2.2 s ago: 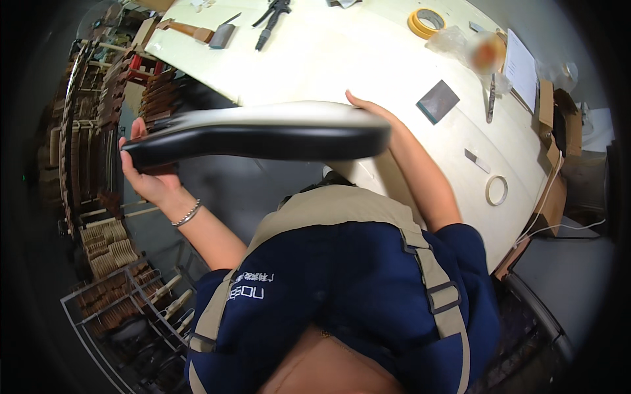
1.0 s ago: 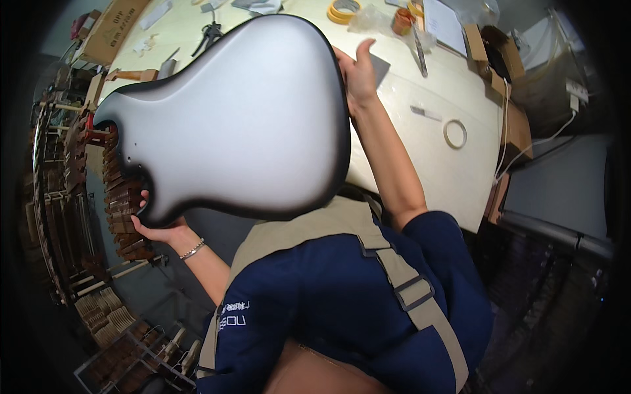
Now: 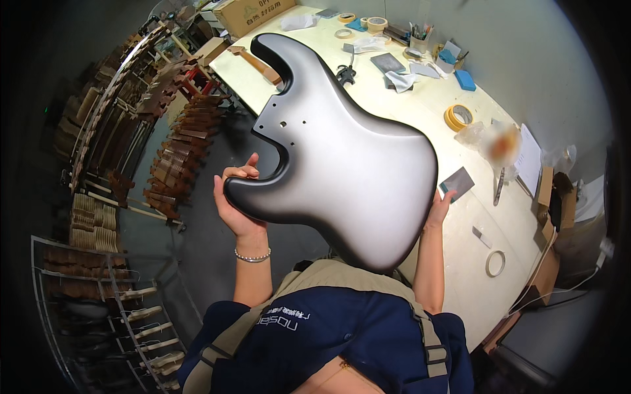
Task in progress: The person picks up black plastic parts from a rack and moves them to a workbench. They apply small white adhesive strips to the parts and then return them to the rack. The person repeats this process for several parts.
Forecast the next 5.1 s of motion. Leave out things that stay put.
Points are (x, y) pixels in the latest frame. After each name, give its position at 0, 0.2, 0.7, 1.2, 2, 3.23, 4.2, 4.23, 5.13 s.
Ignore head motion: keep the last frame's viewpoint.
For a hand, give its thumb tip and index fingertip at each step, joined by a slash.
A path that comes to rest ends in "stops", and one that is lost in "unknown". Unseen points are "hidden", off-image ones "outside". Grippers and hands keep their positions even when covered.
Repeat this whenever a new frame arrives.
silver and black guitar body: (340, 172) (343, 176) (417, 143) (419, 242) (230, 393) outside (106, 391) (107, 391) (113, 387)
left hand: (214, 175)/(244, 178) (284, 173)/(267, 142) (407, 165)/(369, 67) (420, 63)/(485, 96) outside outside outside (111, 393)/outside outside
right hand: (456, 191)/(426, 176) (438, 185)/(401, 184) (402, 202)/(452, 183) (381, 296)/(418, 310) (184, 367)/(201, 384) outside/(106, 385) (100, 380)/(98, 380) (100, 381)/(99, 380) (90, 352)/(90, 353)

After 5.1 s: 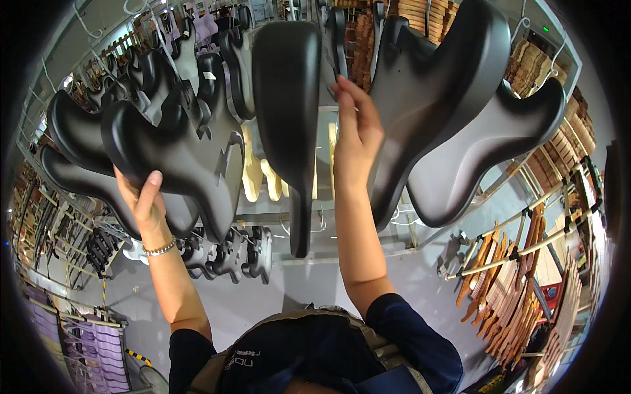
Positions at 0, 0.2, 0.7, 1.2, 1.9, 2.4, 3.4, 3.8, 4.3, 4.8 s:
silver and black guitar body: (192, 153) (176, 145) (176, 145) (176, 145) hidden hidden hidden hidden hidden hidden
silver and black guitar body: (291, 123) (291, 123) (259, 131) (246, 283) outside hidden hidden hidden hidden hidden
left hand: (155, 174)/(122, 134) (200, 197)/(119, 159) (291, 162)/(256, 98) (273, 364)/(239, 286) unknown
right hand: (346, 99)/(340, 86) (311, 78)/(312, 71) (355, 73)/(344, 71) (313, 74)/(311, 72) (245, 386)/(244, 393) outside unknown

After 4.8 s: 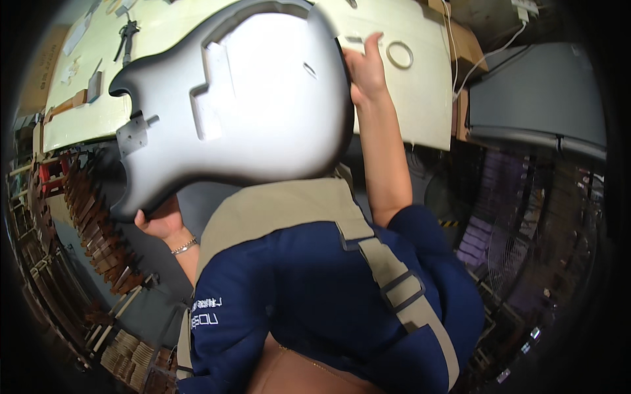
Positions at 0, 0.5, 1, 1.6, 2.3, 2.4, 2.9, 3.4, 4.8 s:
silver and black guitar body: (242, 103) (235, 107) (216, 115) (231, 78) (265, 40) (271, 16) (335, 2) (244, 11) (160, 98)
left hand: (138, 213)/(138, 181) (111, 229)/(114, 190) (100, 248)/(105, 184) (90, 207)/(72, 128) (112, 84)/(106, 17) (135, 62)/(114, 1) outside (49, 117)/(70, 51) (33, 191)/(36, 173)
right hand: (382, 32)/(317, 48) (384, 32)/(324, 49) (397, 46)/(342, 55) (363, 48)/(336, 39) (440, 47)/(423, 29) (480, 69)/(468, 38) (417, 59)/(426, 20) outside (268, 54)/(254, 54)

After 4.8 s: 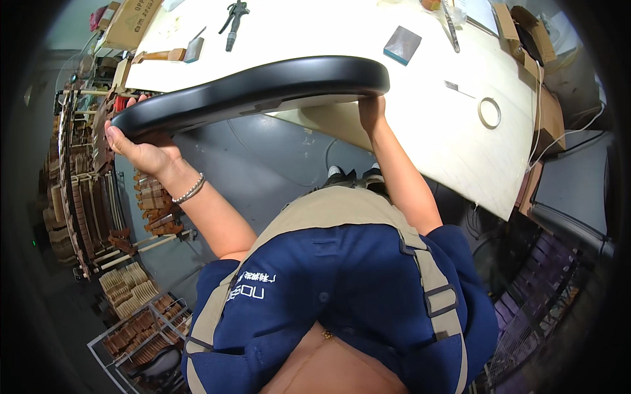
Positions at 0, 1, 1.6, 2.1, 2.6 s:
silver and black guitar body: (261, 91) (258, 115) (310, 126) (351, 102) (388, 221)
left hand: (111, 128)/(117, 113) (193, 209)/(186, 184) (166, 174)/(188, 141) (194, 125)/(242, 98) (241, 262)/(270, 238)
right hand: (370, 77)/(358, 73) (387, 59)/(369, 47) (444, 52)/(409, 42) (503, 173)/(474, 136) (411, 272)/(409, 237)

